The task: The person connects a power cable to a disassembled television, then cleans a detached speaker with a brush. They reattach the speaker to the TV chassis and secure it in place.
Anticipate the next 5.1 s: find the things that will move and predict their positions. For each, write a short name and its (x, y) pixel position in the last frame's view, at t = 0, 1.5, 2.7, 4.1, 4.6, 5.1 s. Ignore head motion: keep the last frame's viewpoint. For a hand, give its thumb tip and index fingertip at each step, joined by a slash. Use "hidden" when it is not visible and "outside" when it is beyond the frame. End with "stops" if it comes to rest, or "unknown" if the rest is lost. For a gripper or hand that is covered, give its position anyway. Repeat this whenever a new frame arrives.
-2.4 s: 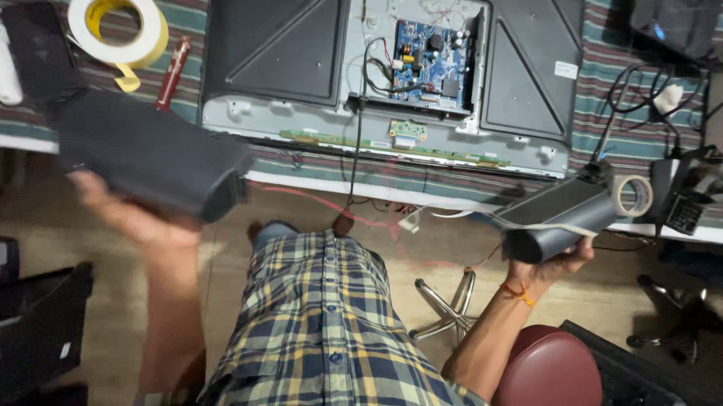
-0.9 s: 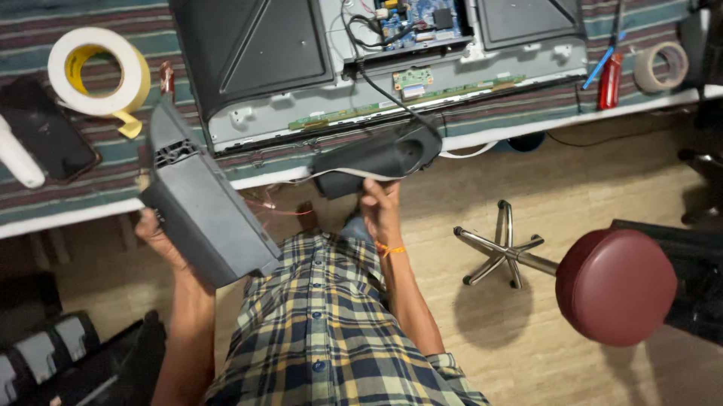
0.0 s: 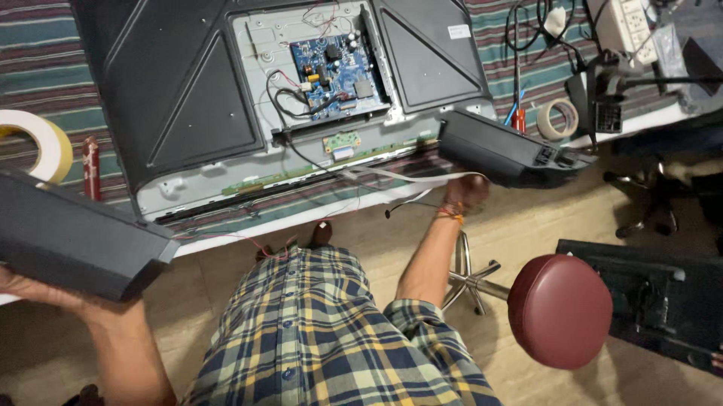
black speaker housing with red wire: (73, 239) (153, 177) (217, 179) (415, 234) (391, 247) (305, 201)
black speaker housing with ribbon cable: (508, 151) (454, 126) stops
black power cable: (322, 169) (322, 169) (322, 169) (322, 169) (319, 187) (317, 200)
left hand: (9, 257)/(31, 214) (83, 197)/(100, 156) (198, 192)/(174, 189) (351, 142)/(341, 148) (302, 183)/(314, 174) (309, 186)/(296, 161)
right hand: (492, 159)/(493, 148) (350, 245)/(350, 235) (268, 203)/(264, 141) (417, 258)/(448, 225) (402, 280)/(417, 232) (295, 235)/(331, 218)

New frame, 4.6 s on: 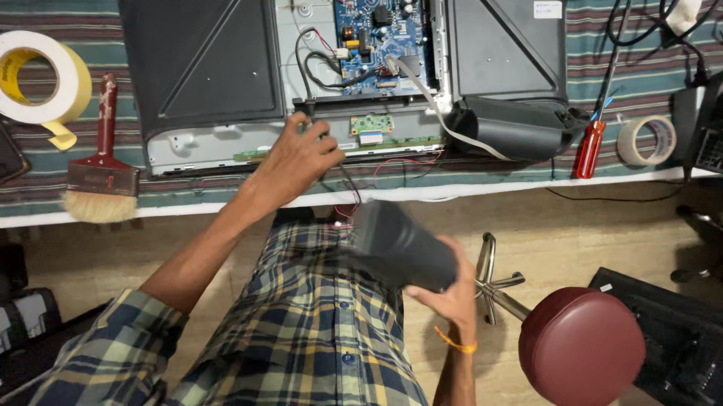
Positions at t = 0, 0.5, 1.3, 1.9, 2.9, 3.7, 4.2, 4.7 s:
black speaker housing with red wire: (404, 250) (321, 182) (290, 178) (193, 191) hidden (270, 212) (248, 245) (125, 310)
black power cable: (339, 169) (332, 190) (307, 156) stops
left hand: (320, 162)/(335, 155) (325, 169)/(315, 140) (307, 176)/(264, 129) (219, 167)/(178, 122) unknown
right hand: (408, 289)/(437, 240) (304, 215)/(348, 203) (275, 233)/(331, 211) (370, 247)/(372, 248) (386, 234)/(390, 235) (519, 70)/(524, 64) (541, 125)/(541, 98) (489, 162)/(496, 104)

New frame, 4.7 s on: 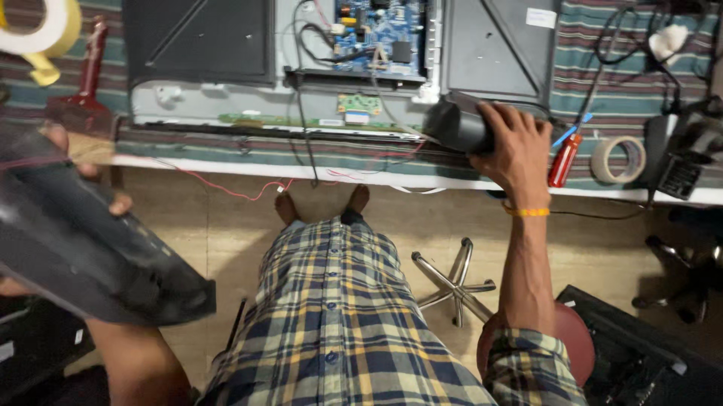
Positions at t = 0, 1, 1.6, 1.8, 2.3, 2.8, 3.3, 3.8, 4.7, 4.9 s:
black speaker housing with red wire: (85, 242) (271, 197) (227, 205) (239, 216) (182, 246) (211, 204) (204, 216) (232, 210) (185, 234) (162, 239)
black speaker housing with ribbon cable: (486, 127) (401, 220) (355, 180) (332, 174) (247, 149) (252, 133) (246, 155) (224, 126) (229, 168) (200, 161)
black power cable: (307, 141) (307, 141) (307, 141) (307, 141) (307, 141) (307, 141) (281, 140) (273, 137) (307, 147) (288, 153)
left hand: outside/(49, 136) (252, 157)/(310, 152) (196, 153)/(283, 145) (213, 180)/(286, 166) (129, 221)/(205, 175) (178, 174)/(232, 148) (170, 192)/(228, 169) (207, 183)/(225, 151) (128, 214)/(180, 176) (86, 238)/(139, 183)
right hand: (468, 158)/(481, 102) (425, 194)/(407, 174) (339, 164)/(339, 133) (293, 173)/(275, 127) (239, 153)/(232, 108) (265, 134)/(246, 116) (291, 129)/(280, 139) (281, 137)/(298, 144) (331, 154)/(326, 161) (320, 158)/(313, 166)

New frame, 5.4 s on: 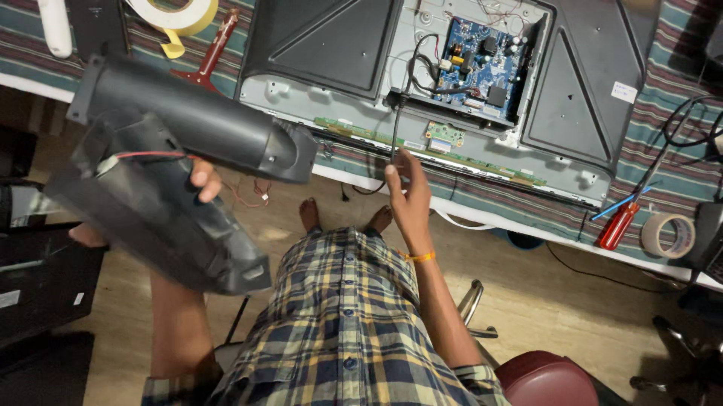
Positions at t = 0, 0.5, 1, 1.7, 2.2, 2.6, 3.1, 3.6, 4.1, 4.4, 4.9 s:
black speaker housing with red wire: (152, 220) (226, 186) (224, 214) (207, 236) (179, 277) (224, 231) (229, 223) (315, 173) (427, 215) (400, 205) (296, 222)
black speaker housing with ribbon cable: (192, 118) (267, 102) (294, 105) (330, 29) (287, 80) (273, 82) (282, 61) outside (309, 34) (299, 86) (297, 100)
black power cable: (393, 152) (359, 172) stops
left hand: (138, 169)/(193, 164) (157, 182)/(239, 114) (166, 216)/(251, 148) (145, 257)/(239, 154) (126, 305)/(216, 186) (148, 233)/(250, 158) (167, 224)/(264, 147) (298, 183)/(321, 106) (434, 211)/(453, 145) (394, 201)/(410, 152) (269, 214)/(293, 172)
right hand: (388, 172)/(400, 154) (397, 177)/(404, 158) (316, 170)/(330, 88) (365, 111)/(374, 4) (340, 66)/(267, 68) (335, 61)/(260, 101) (286, 95)/outside outside (316, 56)/outside (319, 108)/(287, 39) (321, 129)/(279, 79)

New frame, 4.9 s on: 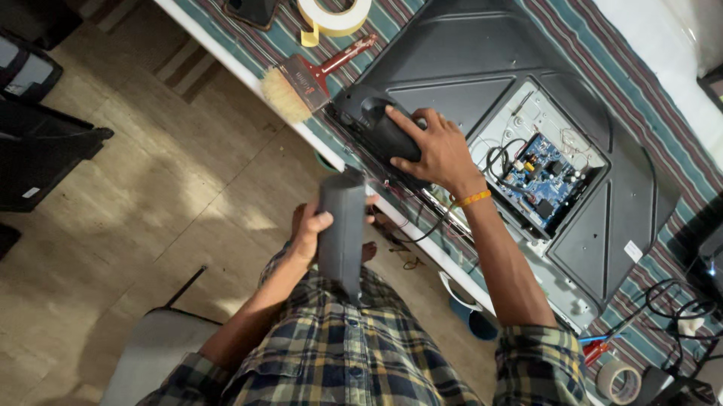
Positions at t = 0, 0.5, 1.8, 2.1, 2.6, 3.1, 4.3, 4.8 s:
black speaker housing with red wire: (342, 235) (317, 213) (395, 217) (391, 219) (415, 265) (500, 315) (599, 350) (595, 348)
black power cable: (436, 226) (436, 226) (428, 232) (437, 236) (418, 219) (394, 203) (428, 225) (428, 225)
left hand: (328, 218)/(355, 189) (298, 190)/(324, 150) (402, 230)/(387, 161) (399, 231)/(363, 171) (400, 235)/(370, 213) (388, 216)/(386, 220) (431, 192)/(422, 194) (363, 187)/(375, 196)
right hand: (394, 165)/(388, 110) (399, 162)/(393, 109) (415, 244)/(421, 248) (429, 269)/(429, 260) (400, 284)/(438, 254) (487, 337)/(533, 320) (585, 357)/(625, 365) (581, 355)/(616, 361)

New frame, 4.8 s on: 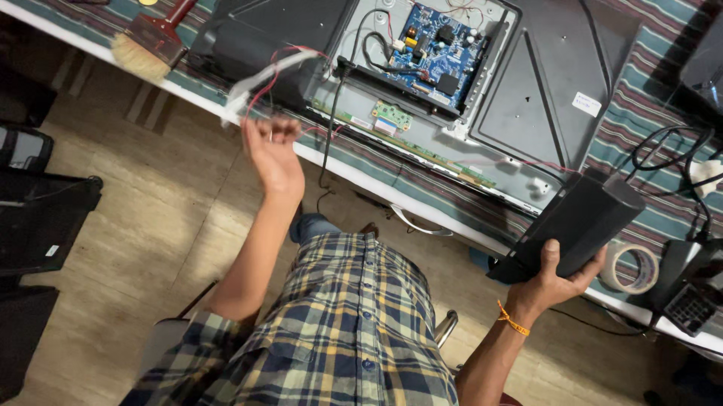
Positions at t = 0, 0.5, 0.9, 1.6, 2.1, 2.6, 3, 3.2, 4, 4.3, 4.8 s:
black speaker housing with red wire: (568, 228) (577, 216) (510, 169) (494, 170) (499, 170) (506, 171) (507, 172) (506, 172) (505, 174) (501, 173) (514, 178)
red-handled screwdriver: (576, 239) (576, 239) (576, 239) (576, 239) (574, 245) (583, 246) (584, 245) (585, 248) (594, 242) stops
left hand: (249, 126)/(265, 132) (272, 162)/(290, 164) (280, 178)/(312, 188) (466, 188)/(496, 134) (466, 184)/(484, 141) (470, 187)/(486, 146) (474, 188)/(493, 147) (476, 187)/(502, 146) (474, 190)/(490, 149) (471, 189)/(500, 150) (511, 105)/(509, 94)
right hand: (551, 240)/(601, 237) (554, 228)/(614, 215) (503, 200)/(538, 156) (507, 197)/(539, 148) (575, 248)/(583, 239) (577, 253)/(580, 246) (573, 248)/(579, 242) (566, 232)/(578, 224) (530, 222)/(567, 187) (529, 222)/(564, 188) (553, 197)/(578, 182)

